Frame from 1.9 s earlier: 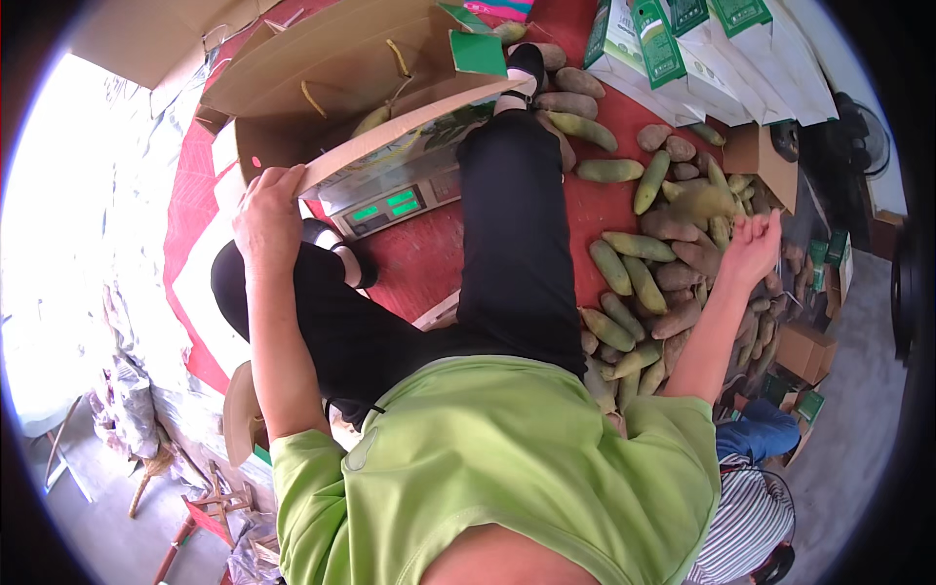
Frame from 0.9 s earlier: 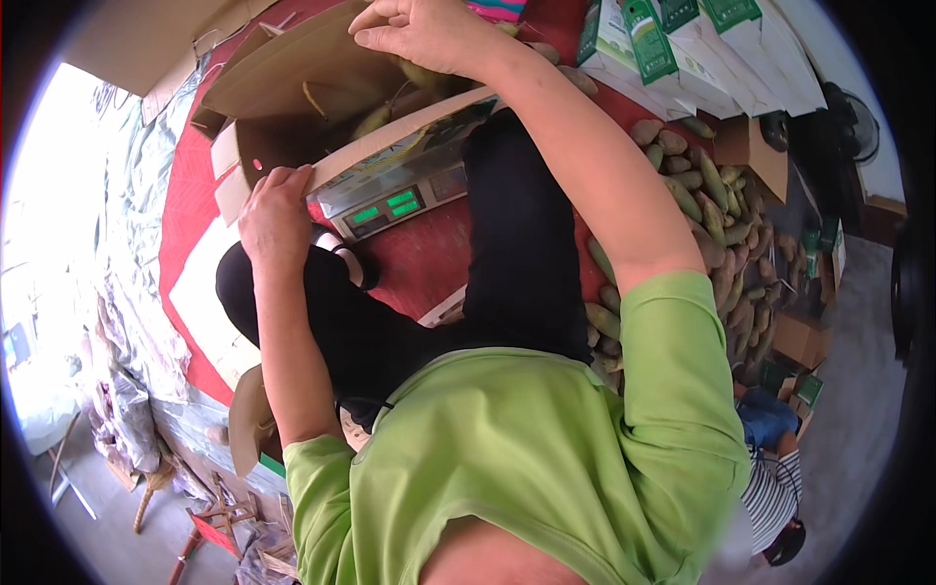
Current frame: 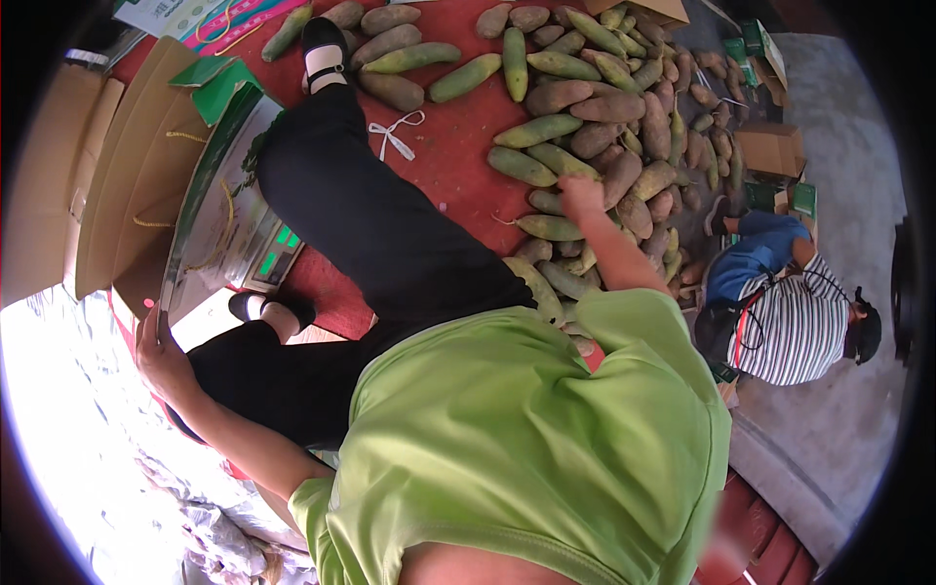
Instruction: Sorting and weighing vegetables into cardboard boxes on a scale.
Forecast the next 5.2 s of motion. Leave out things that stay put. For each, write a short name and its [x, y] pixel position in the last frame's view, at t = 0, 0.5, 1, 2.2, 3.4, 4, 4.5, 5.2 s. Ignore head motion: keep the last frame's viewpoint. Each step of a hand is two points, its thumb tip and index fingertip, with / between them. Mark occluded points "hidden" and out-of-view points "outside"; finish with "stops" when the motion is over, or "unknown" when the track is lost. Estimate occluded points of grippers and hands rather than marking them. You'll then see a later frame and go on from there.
green and white cardboard gift box: [183, 197] [186, 213] [188, 210] [171, 218] [186, 193] [181, 190] [183, 188] [176, 211]
reddish sweet potato: [635, 216] [635, 216] [618, 159] [206, 195] stops
green radish: [562, 162] [562, 162] [562, 162] [562, 162] [562, 162] [562, 162] [562, 162] [532, 61]
left hand: [160, 316]/[156, 303] [167, 311]/[161, 295] [170, 317]/[167, 294] [177, 313]/[176, 291] [167, 310]/[162, 293] [166, 319]/[162, 296] [170, 319]/[164, 296] [171, 312]/[168, 289]
right hand: [568, 194]/[563, 187] [609, 207]/[608, 192] [611, 170]/[621, 151] [153, 141]/[157, 113] [591, 187]/[610, 167] [592, 184]/[598, 178] [597, 191]/[601, 196] [588, 44]/[574, 49]

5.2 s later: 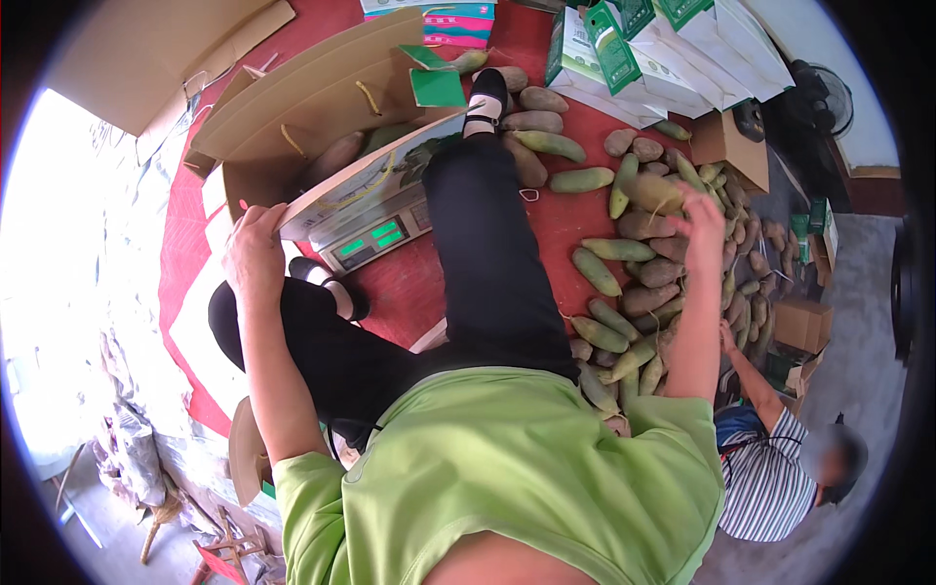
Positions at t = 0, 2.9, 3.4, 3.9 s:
green radish with a thin root: [600, 333] [591, 334] [593, 335] [627, 192]
right hand: [694, 193]/[682, 193] [599, 355]/[615, 340] [596, 349]/[608, 345] [645, 228]/[647, 218]

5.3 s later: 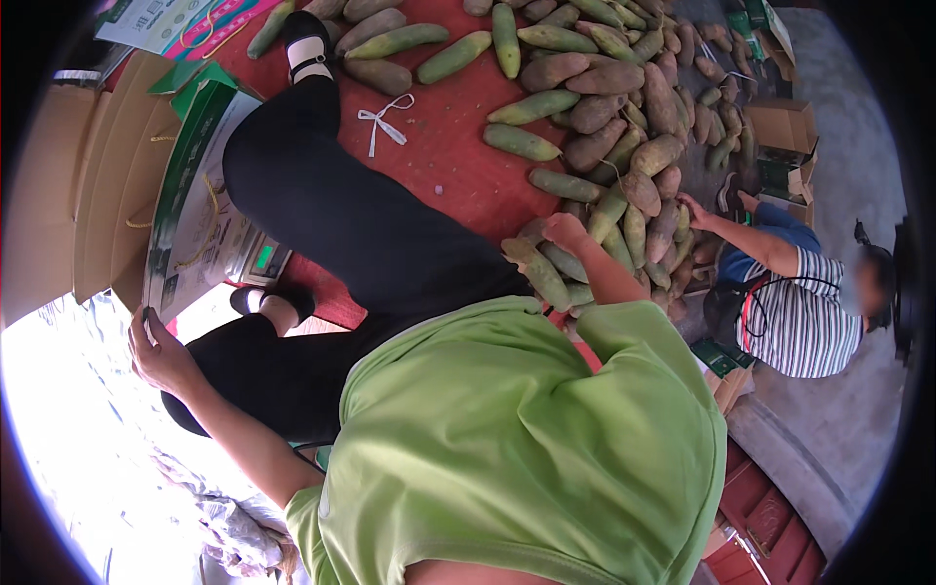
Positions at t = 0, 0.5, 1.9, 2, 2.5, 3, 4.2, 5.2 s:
green and white cardboard gift box: [168, 190] [163, 195] [174, 202] [174, 201] [178, 200] [186, 206] [167, 203] [181, 217]
long green radish: [565, 184] [555, 182] [497, 26] outside [119, 117] [186, 166] stops
left hand: [148, 312]/[143, 307] [148, 319]/[142, 313] [167, 321]/[159, 306] [167, 322]/[159, 305] [165, 318]/[158, 302] [162, 312]/[156, 298] [150, 319]/[124, 311] [155, 307]/[127, 297]
right hand: [543, 233]/[546, 228] [556, 186]/[558, 171] [493, 32]/outside outside unknown

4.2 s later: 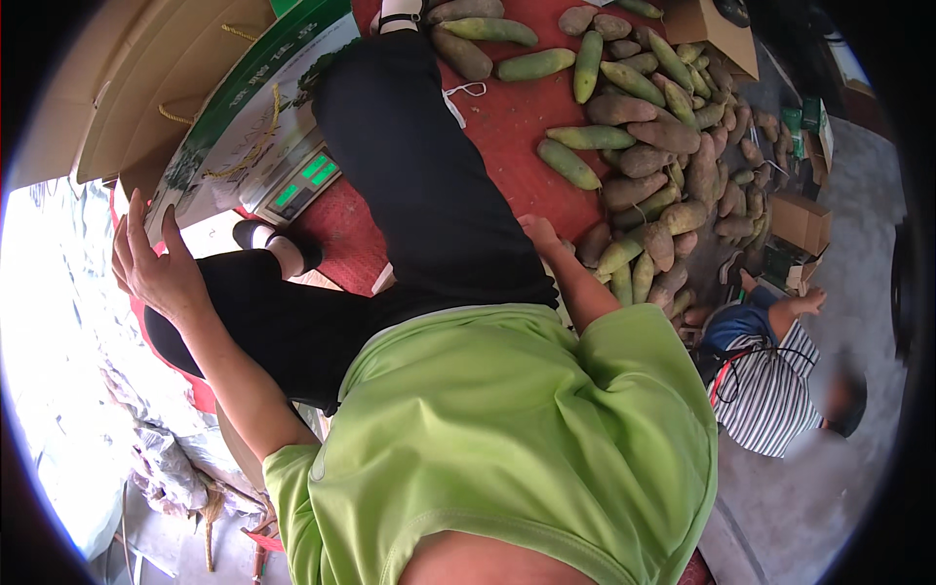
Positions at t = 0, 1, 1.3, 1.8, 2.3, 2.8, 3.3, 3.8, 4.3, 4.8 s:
green and white cardboard gift box: [219, 95] [228, 116] [239, 105] [255, 95] [237, 108] [251, 98] [263, 89] [249, 91] [249, 91] [243, 97]
left hand: [163, 210]/[138, 191] [173, 198]/[147, 176] [175, 202]/[154, 179] [197, 199]/[185, 188] [191, 196]/[175, 180] [164, 203]/[137, 188] [172, 198]/[151, 180] [155, 211]/[132, 198] [99, 272]/[103, 259] [155, 244]/[165, 223]
right hand: [508, 232]/[511, 228] [573, 285]/[580, 267] [575, 251]/[585, 226] [543, 5]/outside [120, 125]/[78, 92] [514, 110]/[511, 99] [508, 191]/[510, 191] [510, 167]/[508, 165] outside outside

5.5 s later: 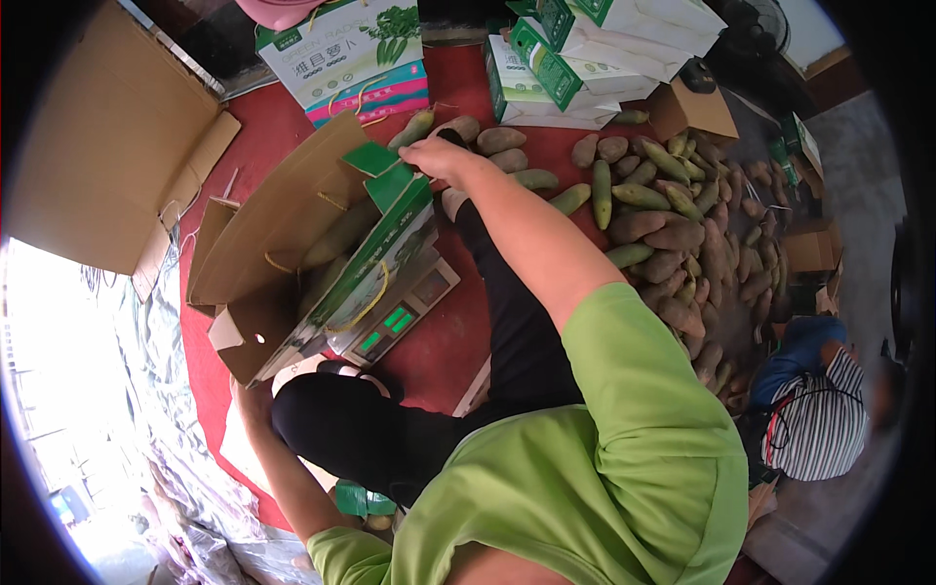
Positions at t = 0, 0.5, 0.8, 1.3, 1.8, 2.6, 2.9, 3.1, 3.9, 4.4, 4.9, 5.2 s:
green and white cardboard gift box: [325, 249] [325, 254] [290, 299] [272, 467] [294, 482] stops
left hand: [268, 361]/[255, 345] [245, 345]/[252, 331] [229, 394]/[237, 379] [247, 531]/[249, 511] [250, 545]/[242, 537] [481, 391]/[483, 320] [461, 340]/[493, 299] [457, 311]/[499, 283] [471, 323]/[491, 295] [508, 352]/[504, 292] [484, 335]/[501, 299] [473, 328]/[491, 299]
right hand: [398, 151]/[397, 164] [402, 147]/[399, 158] [337, 169]/[337, 182] [251, 405]/[257, 396] [235, 425]/[244, 424] outside outside outside outside outside outside outside

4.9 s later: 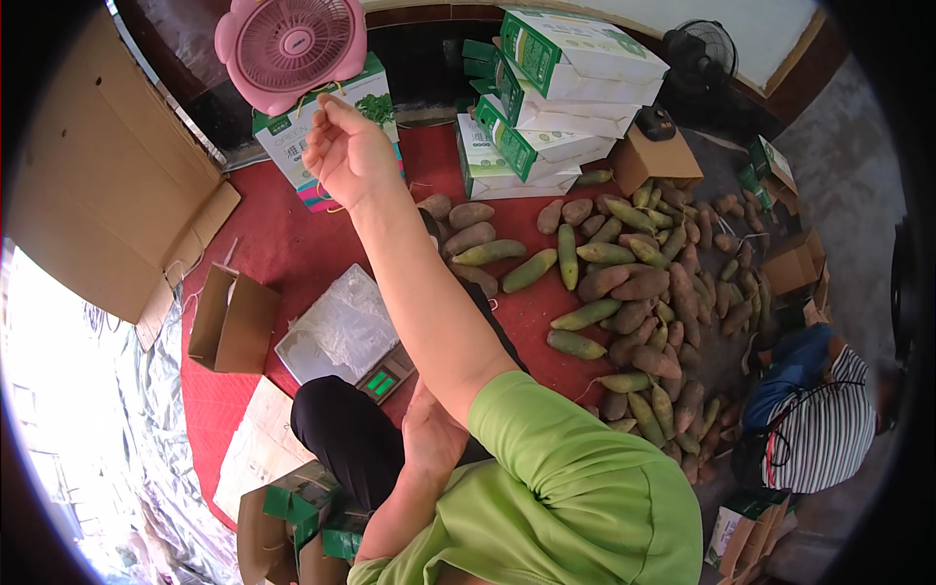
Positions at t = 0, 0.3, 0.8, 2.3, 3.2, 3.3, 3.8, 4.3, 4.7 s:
green and white cardboard gift box: [582, 54] [582, 54] [582, 54] [582, 54] [576, 58] [576, 57] [568, 59] [562, 114] [556, 169]
left hand: [432, 384]/[447, 355] [426, 380]/[444, 357] [449, 392]/[445, 351] [345, 307]/[364, 299] [358, 315]/[370, 312] [359, 316]/[372, 313] [362, 317]/[374, 313] [369, 260]/[379, 253] [468, 138]/[466, 142]
right hand: [334, 102]/[327, 97] [334, 112]/[328, 107] [349, 109]/[343, 104] [495, 78]/[495, 72] [572, 60]/[572, 52] [571, 58]/[570, 52] [579, 62]/[580, 55] [610, 195]/[609, 177] [596, 297]/[600, 280]

